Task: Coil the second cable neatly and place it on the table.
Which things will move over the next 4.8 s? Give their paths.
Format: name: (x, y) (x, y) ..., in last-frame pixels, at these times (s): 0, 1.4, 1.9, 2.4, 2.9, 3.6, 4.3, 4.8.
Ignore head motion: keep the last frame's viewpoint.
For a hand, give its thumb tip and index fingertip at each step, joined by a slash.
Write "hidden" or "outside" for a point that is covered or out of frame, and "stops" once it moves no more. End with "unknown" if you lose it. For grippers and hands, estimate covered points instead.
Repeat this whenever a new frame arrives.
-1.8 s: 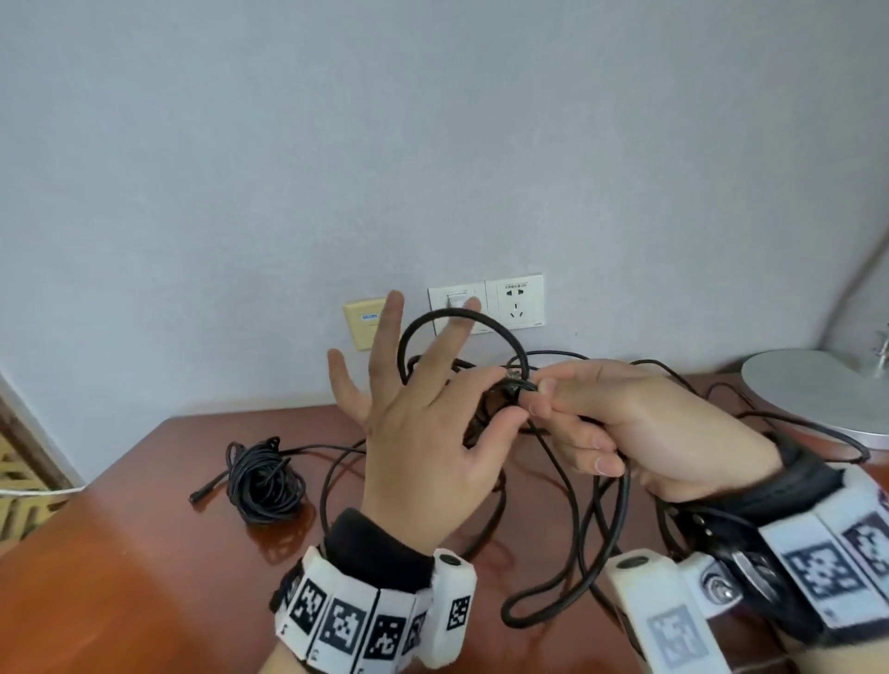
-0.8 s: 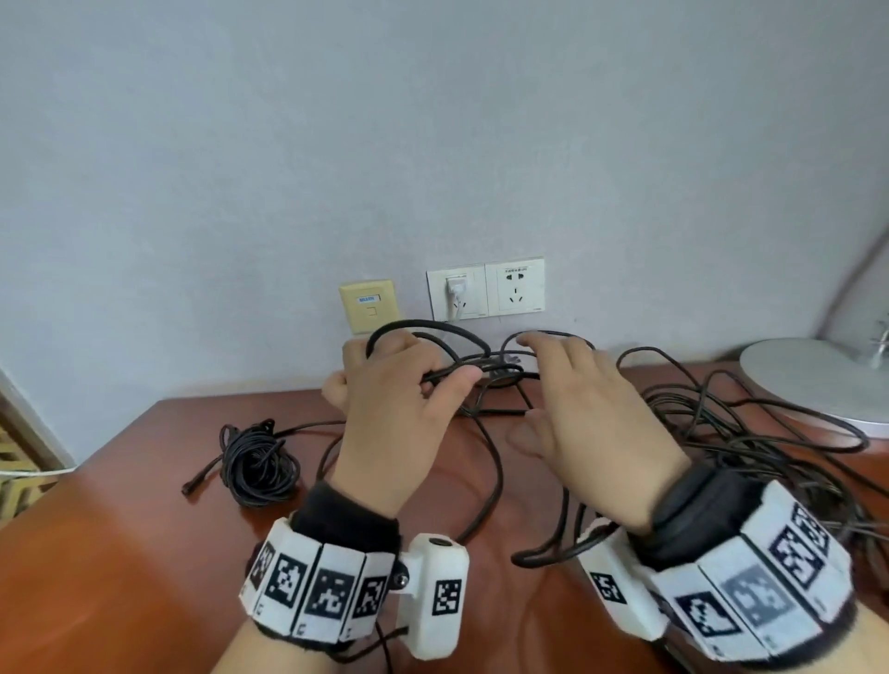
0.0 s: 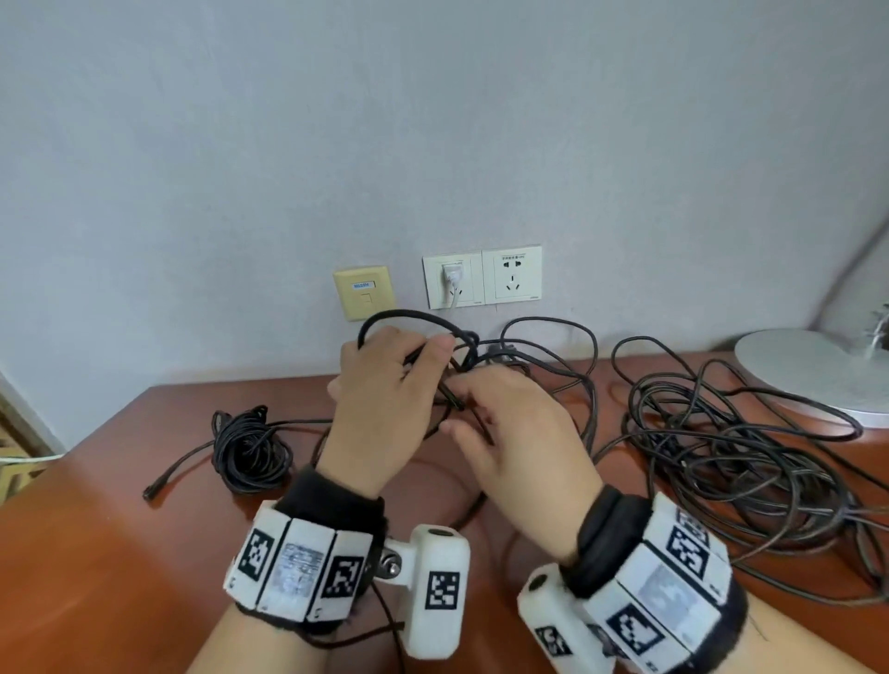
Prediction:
long loose black cable: (465, 354) (490, 377) (477, 386) (435, 366) (449, 363) (447, 366) (445, 375) (454, 403)
left hand: (445, 333)/(448, 367) (470, 401)/(494, 316) (473, 392)/(464, 329) (387, 365)/(362, 375) (406, 363)/(397, 369) (346, 342)/(346, 367) (361, 351)/(357, 371) (451, 405)/(435, 420)
right hand: (449, 423)/(442, 397) (526, 339)/(503, 364) (556, 319)/(544, 333) (516, 372)/(533, 394) (522, 377)/(533, 363) (496, 417)/(512, 432) (516, 358)/(530, 304) (465, 413)/(436, 373)

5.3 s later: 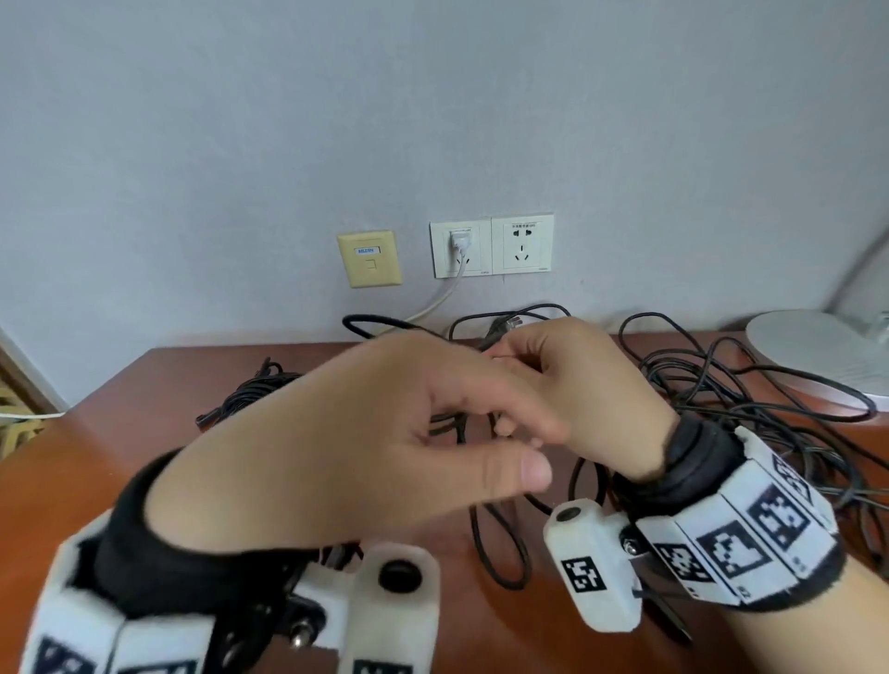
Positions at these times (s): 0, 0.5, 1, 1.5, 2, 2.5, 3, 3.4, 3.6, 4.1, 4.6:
long loose black cable: (458, 424) (463, 363) (470, 355) (440, 353) (431, 364) (438, 365) (494, 377) (492, 336) (477, 332) (529, 323) (501, 320)
left hand: (547, 445)/(553, 431) (488, 385)/(469, 358) (458, 385)/(475, 358) (426, 351)/(406, 376) (394, 342)/(398, 373) (434, 366)/(469, 339) (530, 402)/(525, 333) (471, 342)/(480, 328) (382, 336)/(416, 326) (506, 346)/(493, 317) (447, 291)/(459, 304)
right hand: (496, 355)/(478, 381) (499, 325)/(464, 332) (624, 234)/(597, 219) (590, 305)/(560, 308) (495, 366)/(439, 317) (453, 376)/(480, 392) (493, 337)/(484, 380) (506, 319)/(515, 351) (535, 300)/(522, 340) (540, 285)/(529, 341) (524, 301)/(514, 349)

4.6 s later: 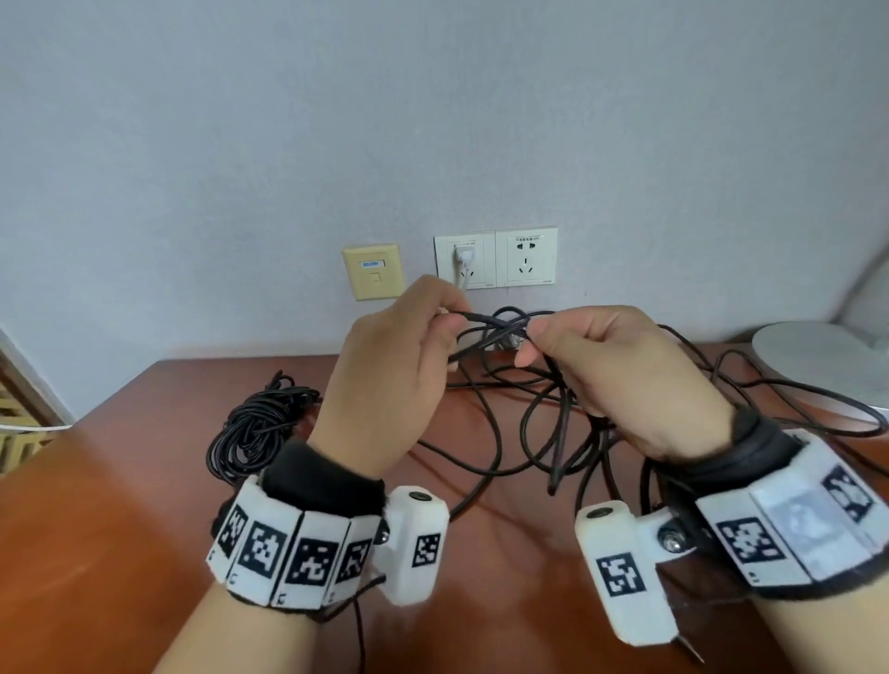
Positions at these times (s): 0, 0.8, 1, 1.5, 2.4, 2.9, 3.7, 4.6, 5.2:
long loose black cable: (507, 336) (502, 353) (503, 343) (503, 370) (461, 330) (465, 353) (505, 370) (478, 351) (506, 342)
left hand: (453, 308)/(465, 320) (483, 386)/(454, 320) (453, 353)/(460, 303) (457, 299)/(469, 371) (323, 268)/(295, 293) (411, 398)/(442, 325) (471, 364)/(429, 401) (429, 326)/(415, 352) (462, 363)/(450, 367)
right hand: (529, 317)/(520, 365) (527, 330)/(535, 385) (524, 326)/(529, 382) (519, 344)/(533, 393) (570, 312)/(558, 355) (566, 315)/(595, 366) (681, 217)/(669, 271) (550, 375)/(518, 278) (543, 342)/(536, 353)

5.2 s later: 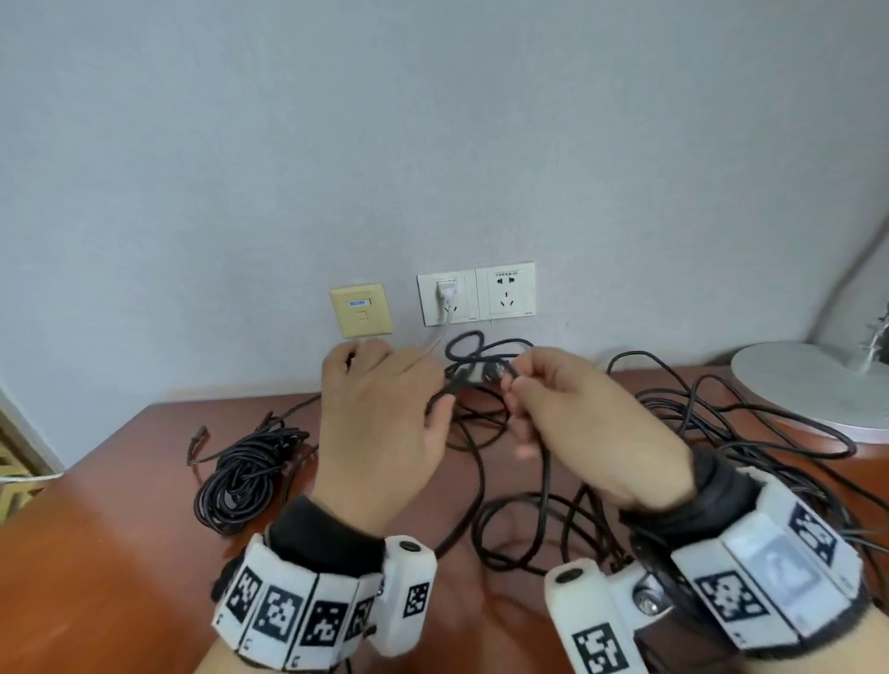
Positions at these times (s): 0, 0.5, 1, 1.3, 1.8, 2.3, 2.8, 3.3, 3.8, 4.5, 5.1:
long loose black cable: (479, 382) (468, 414) (475, 424) (494, 369) (476, 348) (481, 349) (459, 377) (431, 379) (521, 408) (471, 374) (483, 408)
left hand: (439, 403)/(426, 409) (427, 399)/(370, 325) (455, 404)/(457, 346) (423, 392)/(431, 398) (385, 367)/(365, 390) (403, 371)/(392, 387) (438, 381)/(434, 390) (420, 392)/(404, 369) (514, 409)/(496, 340) (468, 375)/(478, 413) (477, 375)/(483, 430)
right hand: (515, 380)/(507, 392) (490, 377)/(492, 405) (505, 354)/(498, 384) (542, 327)/(538, 359) (597, 306)/(585, 333) (595, 351)/(610, 307) (491, 368)/(480, 398) (569, 301)/(564, 338) (550, 318)/(543, 352) (511, 367)/(529, 316) (438, 414)/(454, 371)

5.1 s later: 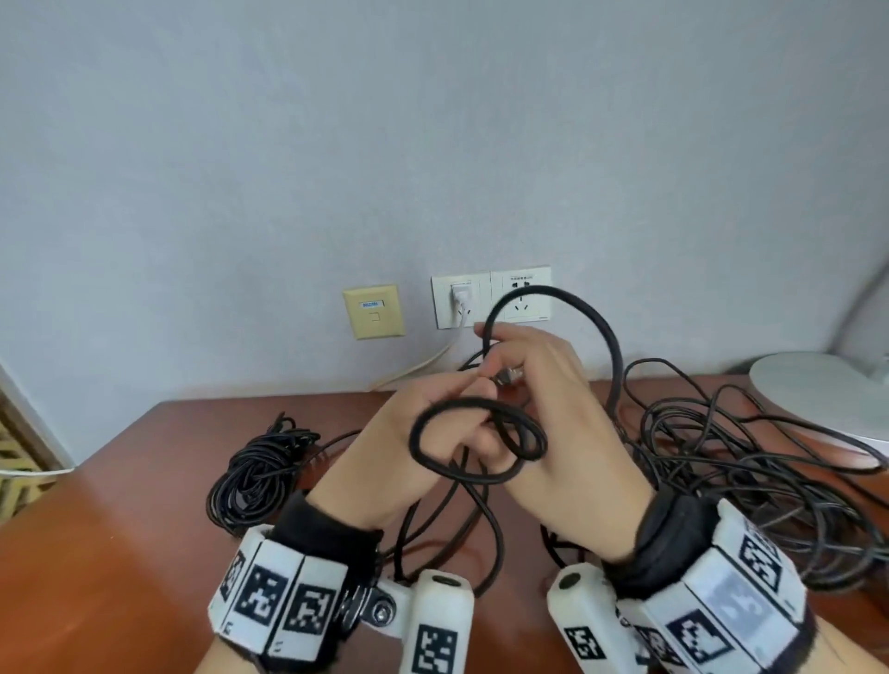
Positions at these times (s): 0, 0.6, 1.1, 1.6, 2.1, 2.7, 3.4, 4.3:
long loose black cable: (507, 414) (420, 357) (484, 348) (494, 426) (495, 358) (505, 376) (483, 379) (485, 571)
left hand: (501, 380)/(507, 436) (325, 315)/(330, 343) (320, 355)/(330, 360) (438, 424)/(429, 438) (454, 393)/(436, 425) (432, 407)/(392, 450) (301, 354)/(327, 355) outside
right hand: (460, 419)/(476, 375) (500, 381)/(531, 434) (642, 304)/(639, 343) (577, 347)/(617, 309) (568, 354)/(551, 371) (705, 302)/(674, 306) (473, 489)/(480, 480) (511, 553)/(512, 557)

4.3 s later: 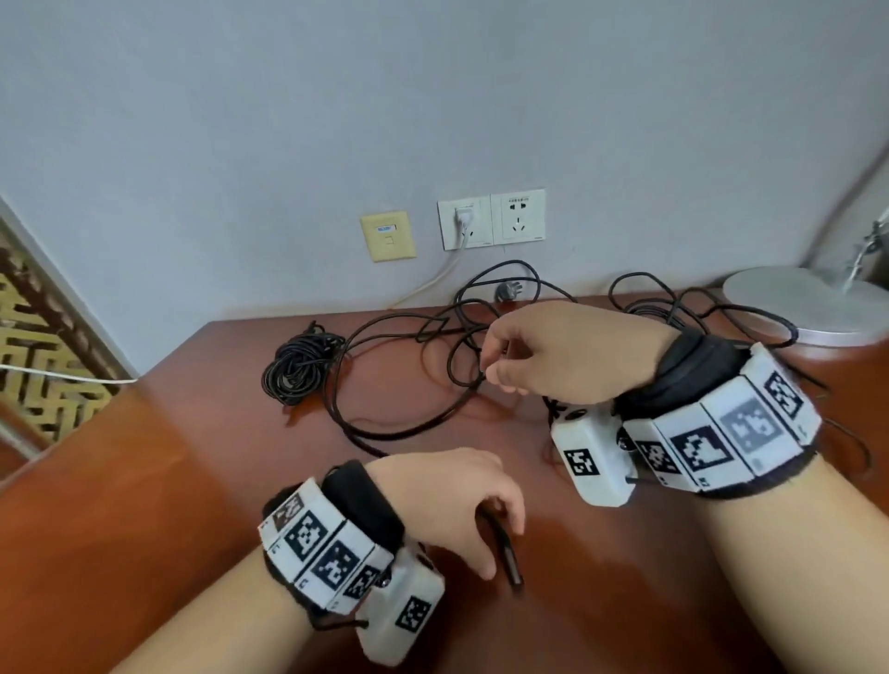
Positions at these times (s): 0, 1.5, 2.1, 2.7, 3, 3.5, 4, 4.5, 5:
long loose black cable: (465, 389) (467, 307) (437, 372) (426, 372) (419, 375) (408, 380) (420, 390) (516, 386) (451, 359)
left hand: (497, 568)/(521, 531) (417, 203)/(433, 241) (445, 256)/(456, 296) (432, 239)/(444, 265) (400, 268)/(403, 243) (420, 260)/(424, 246) (397, 220)/(397, 277) (503, 333)/(482, 362) (429, 277)/(429, 291)
right hand: (481, 368)/(483, 374) (490, 317)/(497, 347) (427, 389)/(452, 425) (405, 431)/(441, 435) (408, 432)/(452, 443) (384, 432)/(419, 458) (432, 396)/(449, 423) (501, 313)/(477, 326) (453, 325)/(442, 349)

